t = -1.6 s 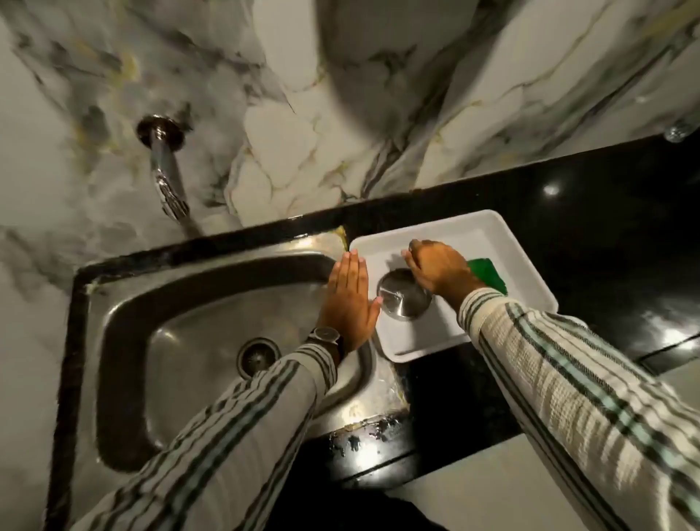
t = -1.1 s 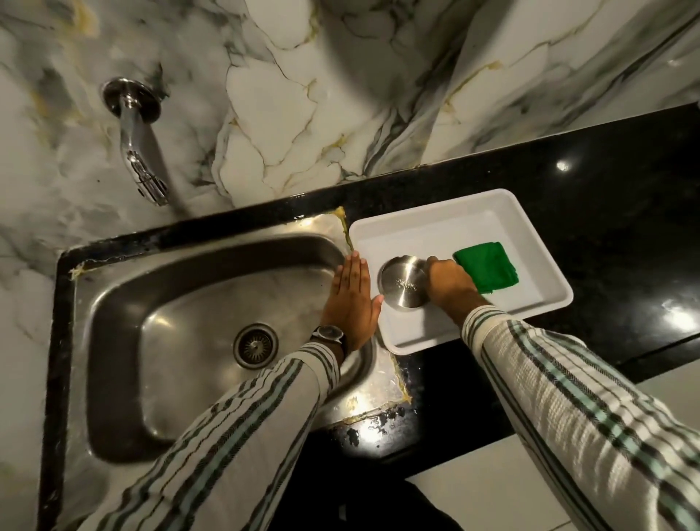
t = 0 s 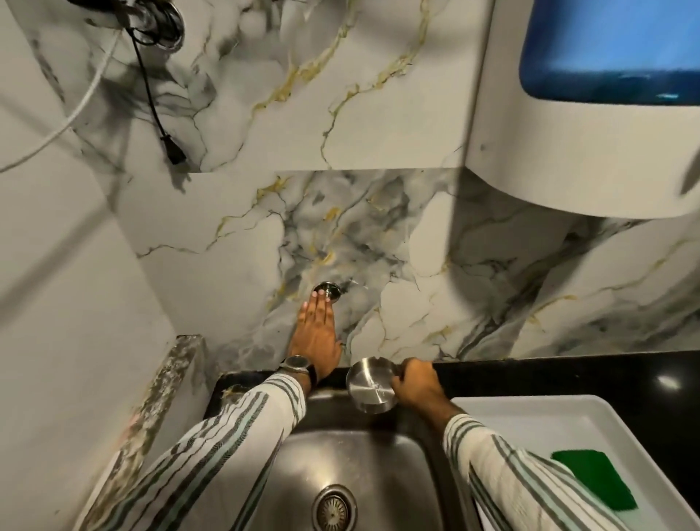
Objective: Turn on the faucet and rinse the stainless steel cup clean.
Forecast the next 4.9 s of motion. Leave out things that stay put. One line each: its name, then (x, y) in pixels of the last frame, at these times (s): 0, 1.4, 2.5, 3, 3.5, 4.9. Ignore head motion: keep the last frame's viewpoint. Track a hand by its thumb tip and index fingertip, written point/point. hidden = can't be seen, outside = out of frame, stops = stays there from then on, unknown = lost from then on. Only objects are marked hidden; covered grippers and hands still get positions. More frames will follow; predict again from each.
stainless steel cup: (373, 384) (331, 390) (334, 395) (342, 413) (345, 431) (354, 410)
right hand: (392, 378)/(400, 377) (354, 385)/(359, 384) (358, 390)/(363, 390) (370, 413)/(374, 414) (375, 434)/(378, 439) (391, 410)/(372, 398)

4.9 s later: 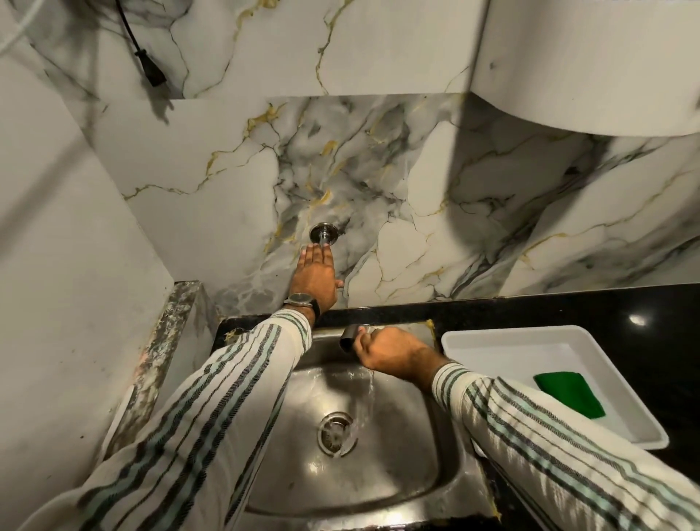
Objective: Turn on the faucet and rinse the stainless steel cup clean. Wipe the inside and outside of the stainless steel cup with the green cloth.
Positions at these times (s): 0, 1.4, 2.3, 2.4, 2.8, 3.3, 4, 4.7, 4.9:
stainless steel cup: (357, 340) (445, 339) (423, 335) (418, 337) (417, 341) (402, 334) (408, 331) (399, 334) (409, 331)
green cloth: (571, 394) (571, 394) (470, 328) (440, 335) (417, 343) (407, 341) (408, 322) (444, 303) (427, 276)
left hand: (339, 278)/(322, 242) (425, 329)/(424, 337) (411, 318)/(402, 339) (412, 314)/(399, 336) (409, 314)/(395, 337) (396, 309)/(391, 322) (400, 305)/(386, 322) (385, 308)/(381, 313) (390, 316)/(395, 308)
right hand: (391, 340)/(373, 330) (532, 353)/(536, 339) (488, 353)/(475, 321) (464, 356)/(446, 331) (429, 353)/(412, 346) (409, 327)/(413, 338) (420, 346)/(424, 332) (448, 294)/(442, 283) (433, 296)/(428, 258)

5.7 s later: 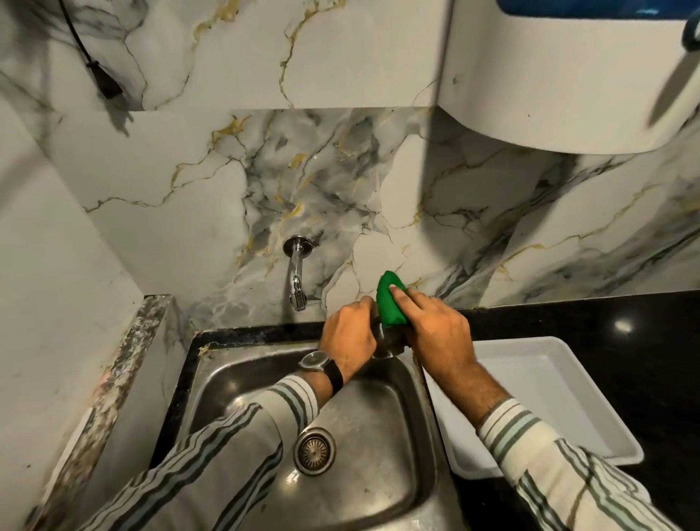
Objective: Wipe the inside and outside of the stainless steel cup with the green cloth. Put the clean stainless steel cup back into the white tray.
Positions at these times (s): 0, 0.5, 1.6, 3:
stainless steel cup: (387, 332) (384, 316) (368, 315) (447, 352)
green cloth: (390, 299) (421, 329) (482, 347) (558, 394)
left hand: (366, 321)/(373, 309) (367, 316)/(360, 312) (355, 318)/(346, 316) (435, 354)/(424, 345)
right hand: (403, 322)/(398, 282) (406, 327)/(418, 317) (492, 374)/(480, 352) (480, 348)/(472, 351)

